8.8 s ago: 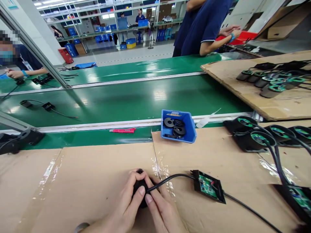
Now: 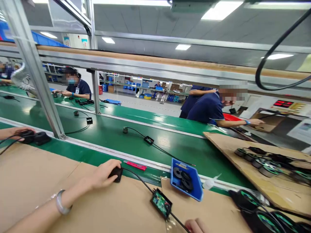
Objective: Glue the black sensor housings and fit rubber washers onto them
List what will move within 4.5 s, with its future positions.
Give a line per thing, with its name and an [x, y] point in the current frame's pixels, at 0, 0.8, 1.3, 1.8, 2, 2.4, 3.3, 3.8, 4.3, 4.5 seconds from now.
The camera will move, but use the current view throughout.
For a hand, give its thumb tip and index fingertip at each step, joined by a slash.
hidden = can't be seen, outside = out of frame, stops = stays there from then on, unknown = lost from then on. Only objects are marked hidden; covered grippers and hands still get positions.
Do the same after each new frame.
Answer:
black sensor housing with cable and circuit box: [116, 173] [70, 162] stops
black sensor housing with cable and circuit box: [260, 222] [260, 222] [260, 216] [260, 215] outside outside [161, 232] [165, 226] [164, 223] [163, 219]
white glue bottle: [209, 184] [209, 184] [209, 184] [209, 184] [209, 184] [209, 184] [209, 184] [206, 176] [203, 169] [224, 183]

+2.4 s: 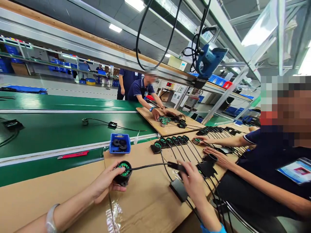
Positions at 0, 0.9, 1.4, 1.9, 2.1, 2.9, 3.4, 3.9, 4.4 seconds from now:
black sensor housing with cable and circuit box: [123, 173] [92, 190] [96, 185] [96, 183] [96, 181] [97, 185] [100, 188] stops
white glue bottle: [136, 140] [136, 140] [134, 137] [133, 134] [138, 136] [128, 163] [126, 167] [116, 171] [115, 169]
left hand: [129, 168]/[127, 164] [102, 173]/[105, 187] [103, 185]/[107, 181] [102, 186]/[105, 179] [103, 190]/[102, 181] [105, 197]/[104, 179] [107, 200]/[107, 181] [106, 199]/[108, 180] [106, 197]/[106, 179]
right hand: [181, 169]/[176, 162] [136, 143]/[138, 142] [132, 139]/[134, 136] [130, 133]/[131, 133] [138, 134]/[138, 133] [133, 156]/[129, 160] [126, 169]/[126, 166] [114, 177]/[116, 171] [113, 176]/[116, 171]

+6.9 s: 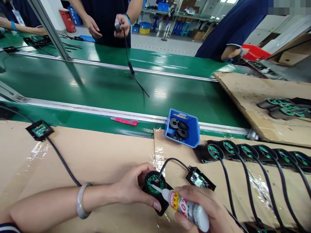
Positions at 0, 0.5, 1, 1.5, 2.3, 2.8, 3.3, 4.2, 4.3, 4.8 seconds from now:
black sensor housing with cable and circuit box: [155, 188] [156, 189] [156, 189] [157, 189] [142, 164] [142, 163] [143, 170] [144, 167] [145, 167] [143, 170]
white glue bottle: hidden hidden [189, 202] [188, 201] [148, 119] [145, 121] stops
black rubber washer: hidden hidden hidden hidden hidden hidden [179, 128] [139, 163] [140, 163] [138, 167]
left hand: [162, 226]/[157, 181] [162, 227]/[157, 181] [161, 227]/[158, 180] [162, 228]/[158, 181] [149, 179]/[143, 160] [146, 173]/[144, 160] [145, 158]/[145, 142] [138, 169]/[145, 159] [140, 170]/[146, 161] [140, 175]/[141, 167]

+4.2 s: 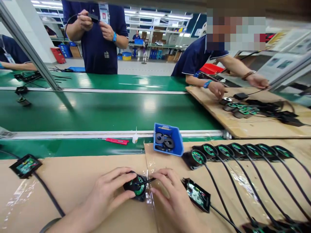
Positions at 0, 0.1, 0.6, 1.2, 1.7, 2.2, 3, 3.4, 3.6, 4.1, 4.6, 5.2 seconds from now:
black sensor housing with cable and circuit box: [138, 187] [138, 187] [137, 190] [138, 191] [139, 190] [139, 190] [138, 189] [139, 192] [139, 191] [139, 192] [141, 190] [137, 202]
black rubber washer: [131, 183] [132, 183] [132, 187] [136, 188] [138, 187] [138, 190] [138, 189] [137, 190] [137, 190] [138, 190] [139, 187] [135, 202]
left hand: [132, 190]/[137, 178] [134, 190]/[138, 180] [134, 196]/[134, 187] [139, 199]/[140, 193] [143, 199]/[143, 182] [149, 202]/[142, 181] [149, 205]/[144, 175] [144, 183]/[145, 178] [144, 181]/[144, 174] [145, 182]/[144, 180] [148, 181]/[143, 180] [138, 196]/[142, 192]
right hand: [155, 187]/[151, 178] [150, 194]/[152, 181] [146, 195]/[153, 186] [156, 185]/[153, 186] [157, 187]/[154, 187] [158, 187]/[154, 189] [156, 205]/[141, 195] [145, 203]/[141, 196] [147, 200]/[141, 198] unknown

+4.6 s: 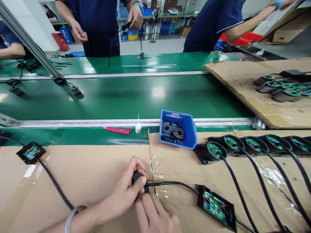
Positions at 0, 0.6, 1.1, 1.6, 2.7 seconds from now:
black sensor housing with cable and circuit box: [140, 184] [136, 196] [134, 207] [132, 208] [132, 197]
black rubber washer: [139, 181] [134, 196] [133, 204] [131, 204] [132, 197]
left hand: [149, 175]/[144, 173] [137, 191]/[142, 186] [136, 199]/[141, 195] [134, 198]/[139, 196] [134, 189]/[139, 186]

